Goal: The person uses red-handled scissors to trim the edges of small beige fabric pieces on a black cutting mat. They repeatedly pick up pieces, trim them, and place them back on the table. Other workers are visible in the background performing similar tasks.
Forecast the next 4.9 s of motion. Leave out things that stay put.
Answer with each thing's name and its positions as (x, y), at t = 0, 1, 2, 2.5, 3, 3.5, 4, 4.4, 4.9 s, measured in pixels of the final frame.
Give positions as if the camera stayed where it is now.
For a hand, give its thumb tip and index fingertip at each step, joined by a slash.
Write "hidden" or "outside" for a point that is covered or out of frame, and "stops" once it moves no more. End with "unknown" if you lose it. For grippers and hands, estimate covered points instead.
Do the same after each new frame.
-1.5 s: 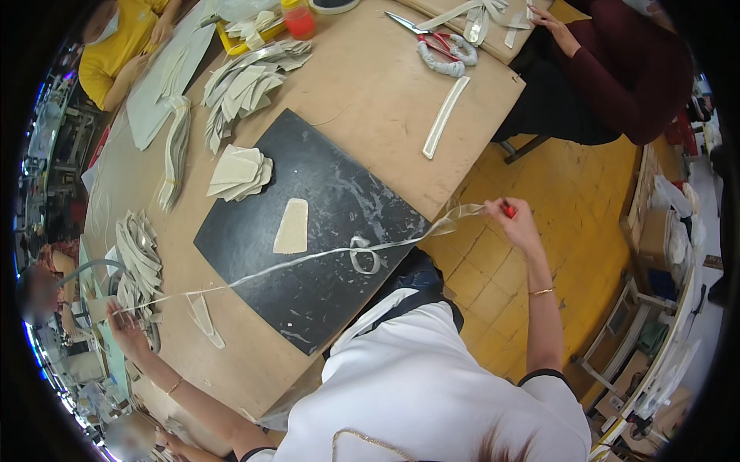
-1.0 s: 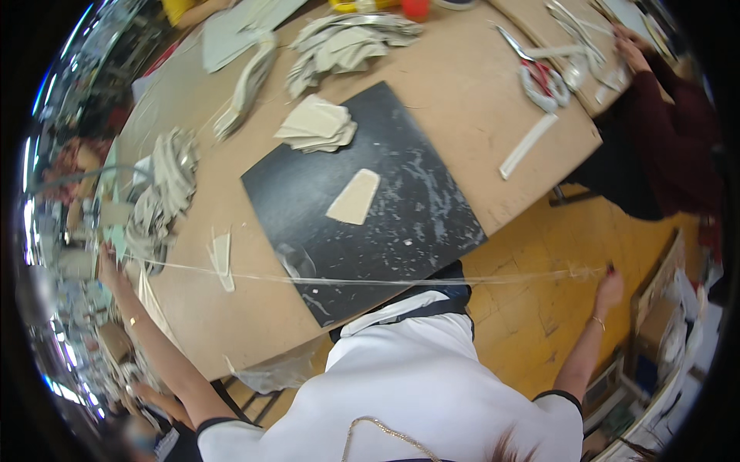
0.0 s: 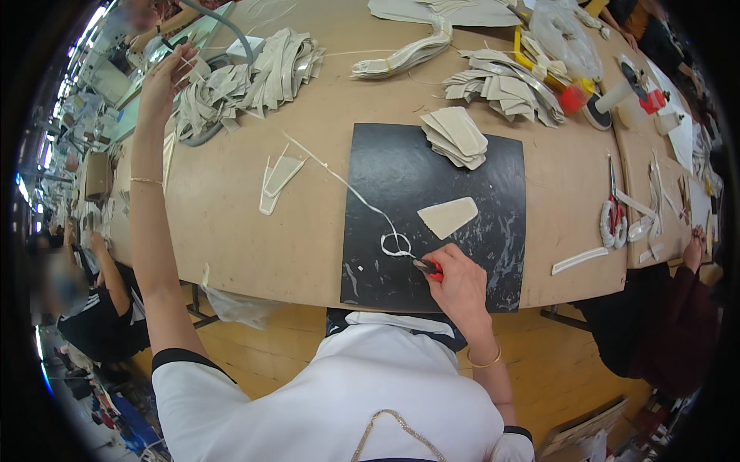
red-handled thread snips: (429, 269) (564, 388) (574, 288) (522, 285) (479, 281) (461, 267) (458, 248) stops
long thin white tape strip: (353, 191) (468, 219) (529, 255) (556, 321) (426, 267) (418, 248) (421, 228) stops
tapered beige fabric piece: (447, 217) (447, 217) (447, 217) (445, 223) (427, 236) stops
left hand: (175, 50)/(186, 46) (270, 117)/(293, 111) (534, 281)/(554, 274) (456, 287)/(462, 239) (406, 280)/(422, 264) (403, 244)/(404, 238) (402, 224)/(401, 216) (403, 228)/(402, 219) (399, 225)/(399, 208)
right hand: (426, 273)/(426, 259) (566, 383)/(574, 379) (524, 293)/(532, 274) (617, 376)/(618, 379) (435, 283)/(432, 279) (429, 261)/(433, 261) (436, 238)/(448, 256) stops

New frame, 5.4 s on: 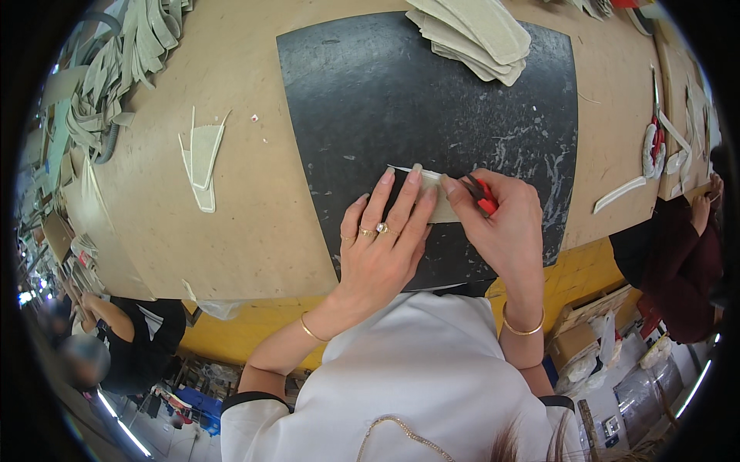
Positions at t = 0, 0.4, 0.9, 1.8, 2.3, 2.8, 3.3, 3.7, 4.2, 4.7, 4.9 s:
red-handled thread snips: (482, 195) (508, 205) (525, 213) (515, 205) (510, 189) (493, 239) (488, 258) (484, 259) (474, 257) (492, 249) (499, 246)
long thin white tape strip: (429, 173) (451, 182) (511, 259) (510, 263) (517, 254) (463, 190) (464, 192) (463, 191) (463, 190) (461, 189) (485, 214)
tapered beige fabric piece: (438, 200) (446, 201) (454, 201) (447, 195) (432, 194) (446, 219) stops
left hand: (412, 226)/(426, 190) (410, 224)/(422, 178) (405, 226)/(425, 176) (430, 226)/(464, 189) (415, 219)/(449, 178) (409, 237)/(443, 193) (402, 229)/(445, 190) (404, 226)/(446, 192) (413, 225)/(449, 192) (410, 219)/(449, 179) (412, 231)/(458, 205)
right hand: (450, 181)/(468, 198) (476, 193)/(491, 207) (498, 200)/(508, 213) (494, 198)/(508, 211) (486, 184)/(494, 178) (479, 211)/(479, 196) (486, 214)/(476, 202) (485, 215)/(476, 200) (486, 219)/(479, 198) (489, 233)/(472, 196) (498, 239)/(489, 202)

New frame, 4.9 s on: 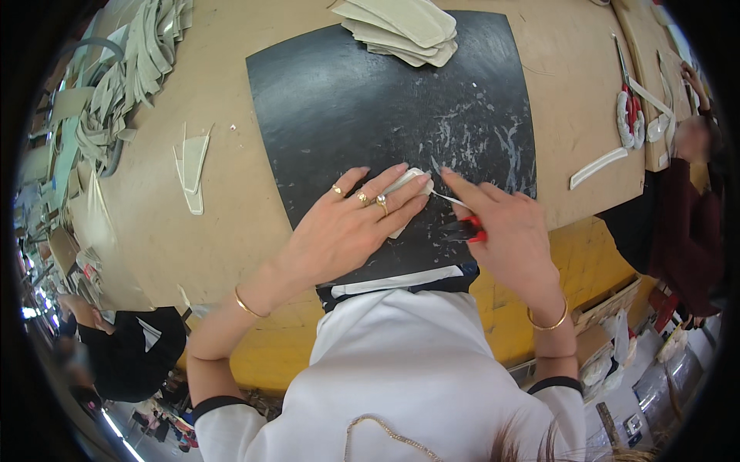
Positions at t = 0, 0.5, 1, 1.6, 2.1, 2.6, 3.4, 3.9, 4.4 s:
red-handled thread snips: (467, 230) (467, 190) (462, 176) (463, 179) (452, 181) (415, 170) (420, 227) (431, 217) (416, 227)
long thin white tape strip: (449, 199) (421, 171) (472, 238) (487, 246) (486, 250) (469, 242) (387, 163) stops
left hand: (379, 222)/(419, 192) (377, 224)/(411, 186) (385, 222)/(414, 188) (380, 215)/(403, 175) (381, 217)/(394, 172) (366, 197)/(363, 163) (367, 196)/(370, 162) stops
right hand: (467, 224)/(450, 186) (434, 187)/(452, 194) (422, 173)/(437, 178) (432, 176)/(452, 186) (430, 180)/(445, 185) (408, 161)/(402, 148) (427, 189)/(394, 166) stops

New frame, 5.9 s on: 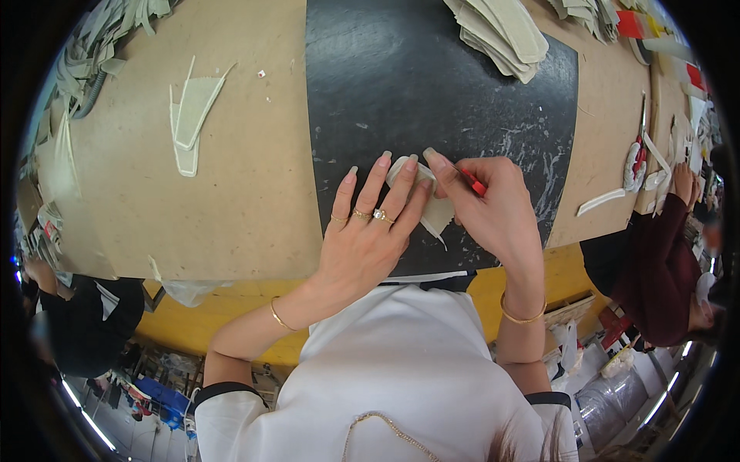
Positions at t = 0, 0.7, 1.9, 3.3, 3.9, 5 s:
red-handled thread snips: (472, 182) (511, 224) (494, 226) (597, 174) (505, 160) (513, 153)
long thin white tape strip: (425, 171) (467, 204) (464, 203) (555, 157) (601, 172) (602, 180)
tapered beige fabric piece: (425, 201) (427, 200) (410, 193) (447, 163) (443, 167) (440, 162)
left hand: (393, 223)/(420, 183) (390, 221)/(417, 173) (394, 225)/(436, 189) (461, 219)/(461, 165) (459, 222)/(459, 169) (459, 194)/(470, 154)
right hand: (434, 165)/(451, 195) (475, 212)/(476, 222) (475, 217)/(482, 228) (578, 155)/(589, 148) (502, 168)/(508, 143) (503, 154)/(519, 156)

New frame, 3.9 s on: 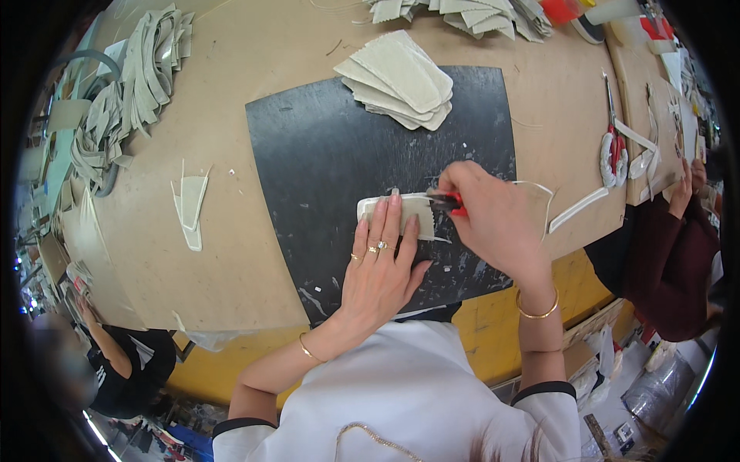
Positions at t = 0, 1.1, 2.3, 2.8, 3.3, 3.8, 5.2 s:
red-handled thread snips: (449, 201) (458, 191) hidden (437, 198) (458, 199) (475, 198) (454, 221)
long thin white tape strip: (541, 188) (548, 194) (528, 203) (534, 194) (537, 200) stops
tapered beige fabric piece: (398, 218) (392, 215) (404, 221) (398, 206) (393, 210) (356, 231) (183, 195)
left hand: (423, 264)/(410, 218) (418, 239)/(417, 202) (418, 245)/(411, 204) (417, 232)/(409, 192) (411, 233)/(399, 197) (361, 255)/(338, 239) (401, 109)/(400, 94)
right hand: (449, 208)/(448, 184) (447, 195)/(467, 192) (441, 223)/(446, 202) (435, 201)/(444, 180) (447, 193)/(461, 175) (460, 195)/(464, 172) (438, 217)/(446, 204)

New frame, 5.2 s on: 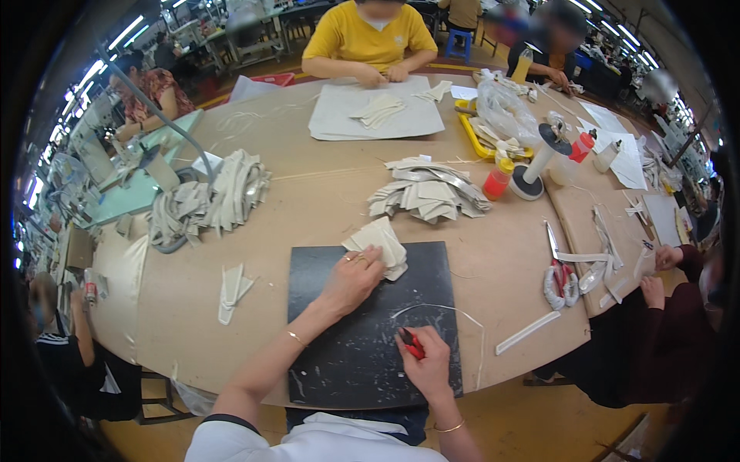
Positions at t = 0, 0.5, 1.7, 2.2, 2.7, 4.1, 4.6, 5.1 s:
red-handled thread snips: (410, 343) (388, 286) (389, 379) (389, 372) (412, 363) (374, 349) stops
long thin white tape strip: (462, 312) (462, 312) (353, 347) (343, 355) (365, 353) (340, 329) stops
tapered beige fabric piece: (379, 241) (349, 229) (348, 321) (348, 321) (358, 323) (349, 352) stops
left hand: (382, 270)/(382, 261) (323, 230)/(332, 232) (352, 359)/(360, 351) (347, 368)/(353, 359) (365, 362)/(365, 326) (333, 339)/(329, 340) stops
right hand: (399, 339)/(404, 330) (387, 292)/(392, 257) (387, 367)/(385, 356) (360, 377)/(357, 366) (379, 368)/(379, 367) (361, 346)/(379, 357) (363, 343)/(380, 354) (368, 350)/(377, 353)

